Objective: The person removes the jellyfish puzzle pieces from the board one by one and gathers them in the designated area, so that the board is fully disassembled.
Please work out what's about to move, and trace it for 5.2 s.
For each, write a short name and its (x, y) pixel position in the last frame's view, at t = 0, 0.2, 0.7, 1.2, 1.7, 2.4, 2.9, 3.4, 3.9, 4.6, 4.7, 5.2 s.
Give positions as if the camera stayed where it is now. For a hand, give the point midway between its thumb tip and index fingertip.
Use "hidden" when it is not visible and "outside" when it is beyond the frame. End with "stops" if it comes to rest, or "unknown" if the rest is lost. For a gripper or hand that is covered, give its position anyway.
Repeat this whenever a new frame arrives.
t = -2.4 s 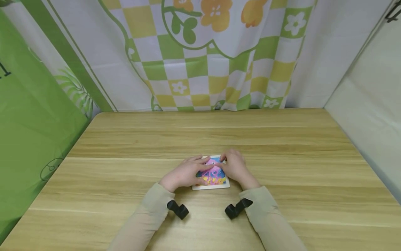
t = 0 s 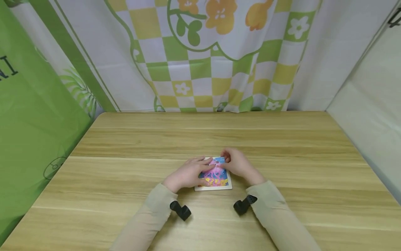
blue and pink top-right corner puzzle piece: (220, 161) (220, 161) (223, 160) (235, 164) (262, 164) (290, 165) (294, 167) stops
right hand: (223, 161) (224, 160) (226, 159) (240, 160) (265, 158) (291, 160) (296, 162) (298, 161) (298, 160) (266, 156) (259, 157) (229, 162)

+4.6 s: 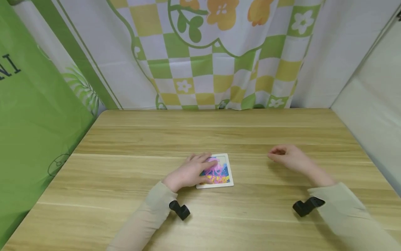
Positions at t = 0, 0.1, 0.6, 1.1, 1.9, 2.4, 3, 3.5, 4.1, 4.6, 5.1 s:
pink puzzle piece with jellyfish eyes: (214, 159) (214, 159) (214, 159) (214, 159) (213, 162) (213, 161) (214, 161) (212, 162) (214, 160) (220, 165) (239, 169)
right hand: (268, 155) (261, 155) (231, 161) (220, 161) (220, 165) (219, 165) (218, 160) (217, 160) (217, 157) (220, 161) (237, 166)

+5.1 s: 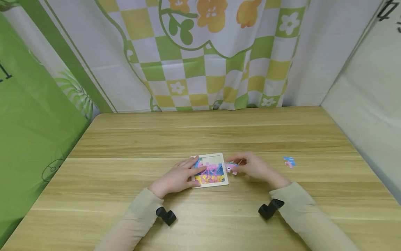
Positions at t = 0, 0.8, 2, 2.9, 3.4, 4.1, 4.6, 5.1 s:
pink puzzle piece with jellyfish eyes: (232, 167) (261, 153) (274, 160) stops
right hand: (231, 164) (261, 152) (272, 157) stops

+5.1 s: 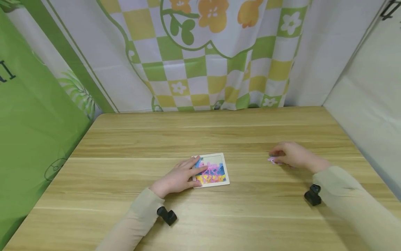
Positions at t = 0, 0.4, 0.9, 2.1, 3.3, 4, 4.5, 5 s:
right hand: (272, 157) (264, 157) (244, 161) (211, 165) (207, 165) (206, 166) (203, 161) (202, 160)

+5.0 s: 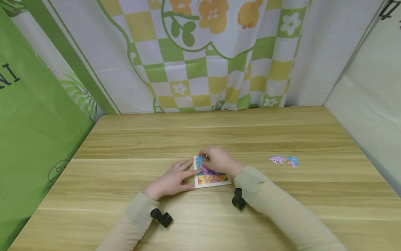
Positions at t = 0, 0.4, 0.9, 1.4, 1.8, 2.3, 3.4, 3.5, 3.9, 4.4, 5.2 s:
blue and pink top-left corner puzzle piece: (200, 161) (200, 161) (202, 159) (207, 159) (219, 159) (237, 160) (267, 158) (267, 158) (266, 159) stops
right hand: (203, 160) (202, 160) (204, 158) (208, 158) (218, 158) (236, 159) (266, 157) stops

